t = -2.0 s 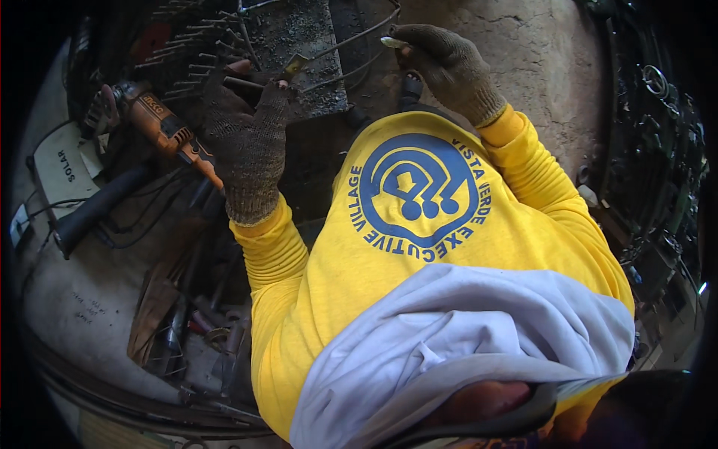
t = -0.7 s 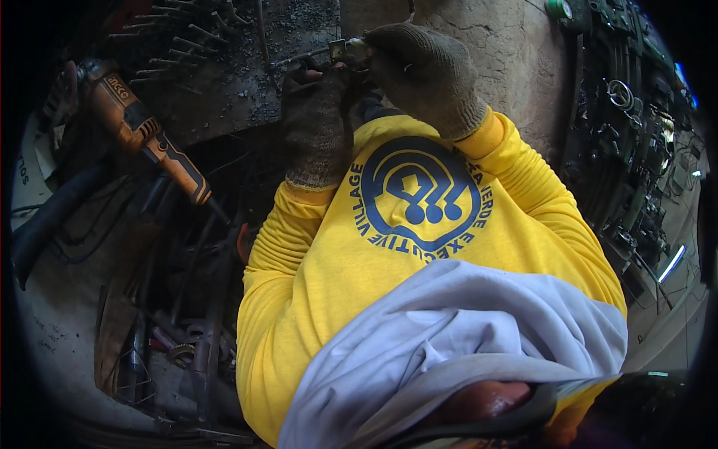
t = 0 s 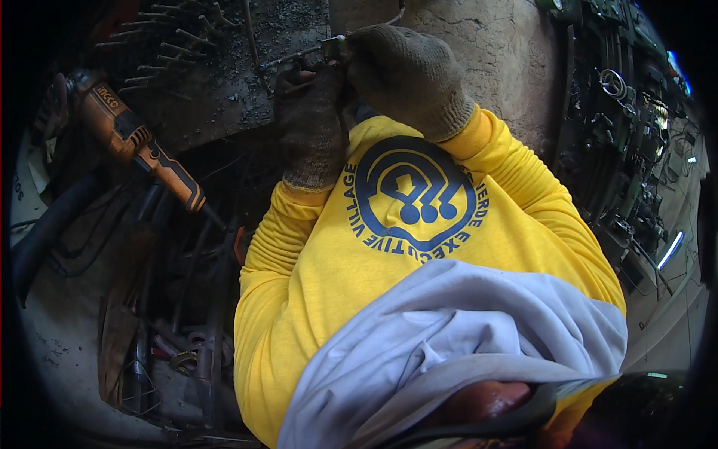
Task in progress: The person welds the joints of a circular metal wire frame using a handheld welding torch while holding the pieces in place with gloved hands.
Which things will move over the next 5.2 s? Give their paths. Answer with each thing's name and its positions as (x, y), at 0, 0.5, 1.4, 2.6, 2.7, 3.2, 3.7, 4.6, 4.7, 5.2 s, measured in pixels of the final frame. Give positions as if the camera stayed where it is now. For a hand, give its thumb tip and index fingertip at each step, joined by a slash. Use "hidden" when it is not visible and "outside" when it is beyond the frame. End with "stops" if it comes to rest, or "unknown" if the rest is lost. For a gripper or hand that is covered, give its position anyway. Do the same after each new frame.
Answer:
small white chalk piece: (341, 38) (336, 36) (347, 40) (367, 29) (367, 28) (349, 38) (351, 51) (356, 42) (352, 41) (342, 41)
left hand: (340, 83)/(343, 66) (337, 82)/(331, 63) (335, 84)/(337, 70) (348, 80)/(328, 70) (350, 80)/(331, 72) (343, 85)/(337, 70) (338, 81)/(332, 64) (342, 79)/(323, 76) (343, 81)/(323, 76) (342, 81)/(325, 70)
right hand: (349, 61)/(356, 50) (339, 60)/(354, 52) (359, 58)/(359, 45) (374, 51)/(376, 41) (377, 46)/(377, 34) (363, 53)/(364, 43) (357, 63)/(363, 52) (368, 58)/(369, 45) (364, 58)/(366, 45) (354, 62)/(355, 49)

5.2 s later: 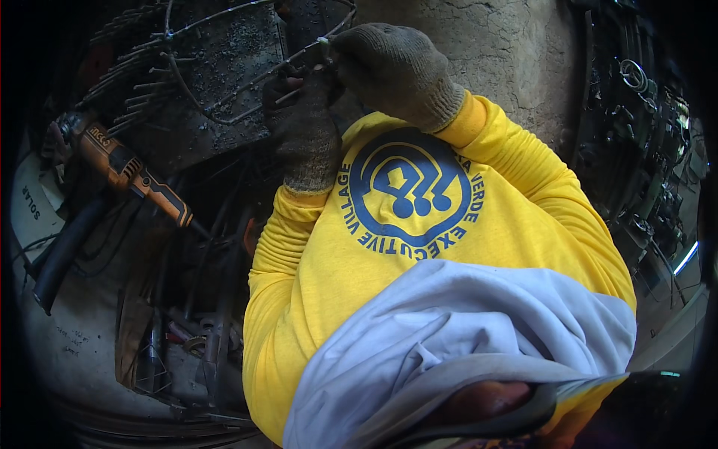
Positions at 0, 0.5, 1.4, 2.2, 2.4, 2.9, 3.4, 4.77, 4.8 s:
small white chalk piece: (323, 40) (320, 38) (339, 42) (313, 44) (325, 46) (322, 59) (339, 38) (318, 40) (317, 39)
small metal gauge with rod handle: (314, 56) (312, 56) (306, 61) (306, 63) (306, 62) (300, 64) (307, 58) (298, 63) (299, 62)
left hand: (329, 80)/(311, 69) (327, 77)/(309, 77) (315, 79)/(300, 81) (317, 81)/(304, 82) (320, 81)/(305, 82) (317, 80)/(305, 81) (322, 76)/(306, 81) (312, 77)/(297, 77) (311, 78)/(297, 79)
right hand: (338, 62)/(338, 48) (332, 57)/(337, 44) (353, 40)/(349, 38) (326, 63)/(327, 52) (334, 61)/(334, 51) (334, 65)/(336, 56) (348, 53)/(351, 40) (328, 52)/(330, 46) (325, 52)/(327, 45)

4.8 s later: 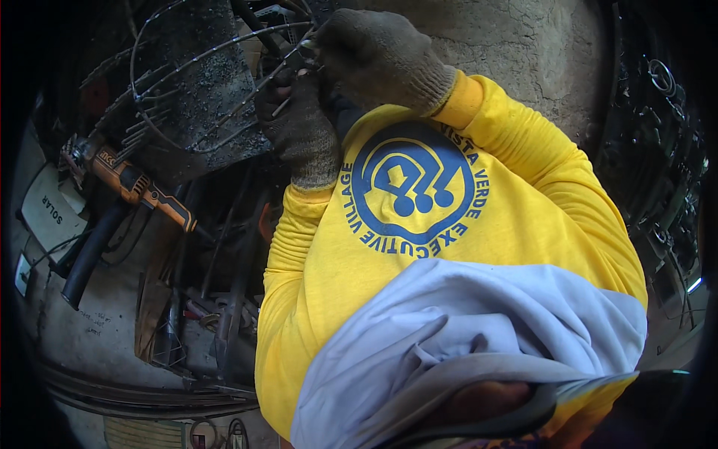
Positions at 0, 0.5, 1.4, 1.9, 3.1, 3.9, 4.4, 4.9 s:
small white chalk piece: (307, 44) (344, 50) (121, 136) (193, 127) (177, 186) stops
small metal gauge with rod handle: (296, 62) (301, 101) (112, 132) (177, 126) (194, 179) (149, 218) (124, 245) hidden
left hand: (311, 78)/(296, 78) (306, 109)/(291, 113) (131, 125)/(117, 118) (187, 122)/(173, 120) (196, 177)/(191, 176) (179, 185)/(171, 185) (129, 252)/(124, 251) (107, 208)/(106, 210)
right hand: (320, 54)/(323, 44) (355, 63)/(356, 55) (375, 74)/(368, 44) (412, 43)/(411, 26) outside outside outside (343, 1)/outside

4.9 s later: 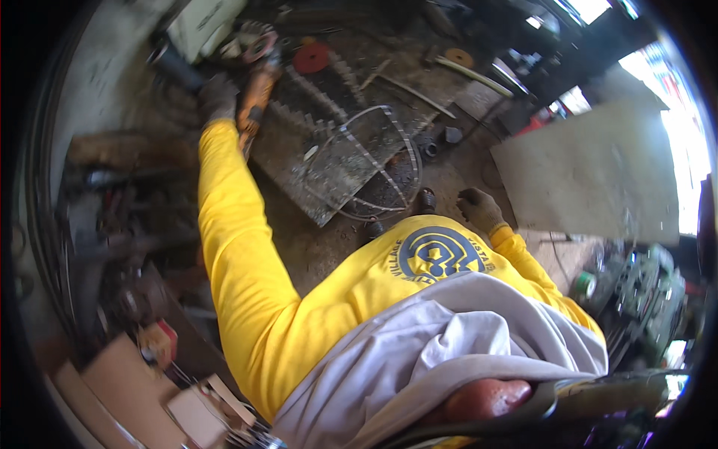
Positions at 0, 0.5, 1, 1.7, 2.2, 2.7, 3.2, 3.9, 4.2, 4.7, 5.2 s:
curved metal wire piece: hidden hidden hidden hidden hidden hidden outside (347, 146) (354, 147) stops
left hand: (237, 78)/(232, 77) (231, 100)/(228, 95) (222, 131)/(220, 128) (351, 296)/(352, 297) (401, 313)/(403, 316) (407, 319)/(411, 321) (350, 296)/(351, 295) (320, 205)/(309, 198) (332, 200)/(320, 193) (322, 212)/(310, 201) (321, 211)/(313, 208)
right hand: (462, 202)/(463, 198) (456, 204)/(457, 200) (452, 184)/(452, 178) (442, 133)/(438, 136) (333, 40)/(330, 35) (319, 30)/(318, 29) (410, 8)/(400, 9) (394, 123)/(384, 116) (405, 124)/(397, 115) (412, 129)/(404, 119) (409, 134)/(401, 123)

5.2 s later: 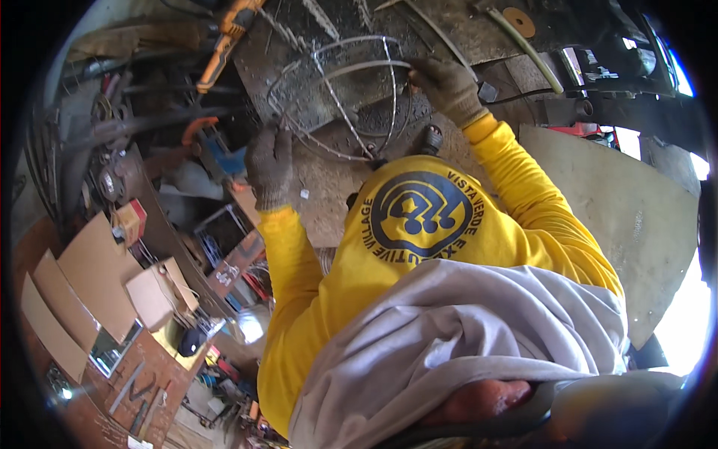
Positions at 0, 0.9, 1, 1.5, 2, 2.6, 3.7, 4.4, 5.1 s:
curved metal wire piece: (340, 72) (321, 56) (323, 58) (315, 70) (324, 61) (316, 65) (328, 64) stops
left hand: (285, 131)/(280, 125) (279, 116)/(271, 109) (281, 114)/(273, 107) (280, 122)/(271, 112) (274, 121)/(269, 113) stops
right hand: (413, 76)/(408, 61) (412, 56)/(407, 46) (413, 56)/(409, 45) (414, 58)/(406, 44) (428, 61)/(411, 41) (417, 63)/(411, 51) (414, 64)/(411, 49) (415, 62)/(412, 51) (461, 54)/(461, 33)

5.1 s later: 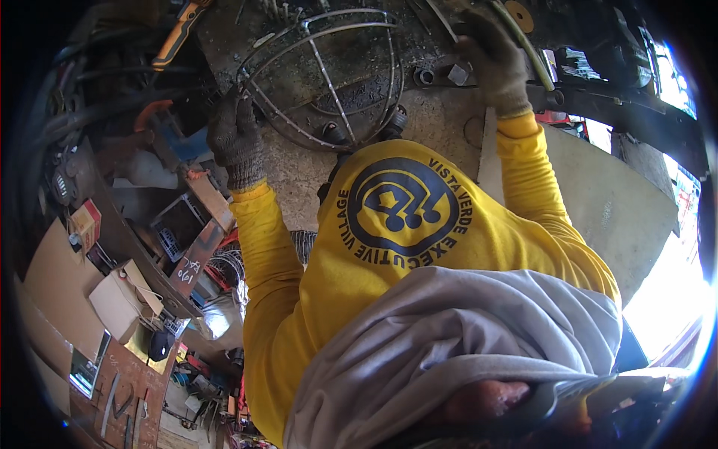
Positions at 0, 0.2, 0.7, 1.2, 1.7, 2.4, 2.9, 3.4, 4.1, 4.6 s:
curved metal wire piece: (310, 37) (295, 42) (298, 35) (299, 37) (310, 32) (316, 31) stops
black handheld welding torch: hidden hidden (589, 94) (610, 87) (636, 55) (547, 14) (528, 10) (523, 5) outside outside
left hand: (244, 96)/(238, 86) (240, 102)/(236, 92) (233, 102)/(223, 88) (242, 96)/(235, 87) (249, 93)/(239, 81) stops
right hand: (466, 39)/(468, 18) (543, 54)/(550, 46) (597, 86)/(591, 88) (615, 84)/(613, 91) (619, 71)/(612, 57) (550, 53)/(539, 24) (528, 41)/(521, 3) (526, 39)/(522, 5) (537, 30)/outside (532, 31)/outside

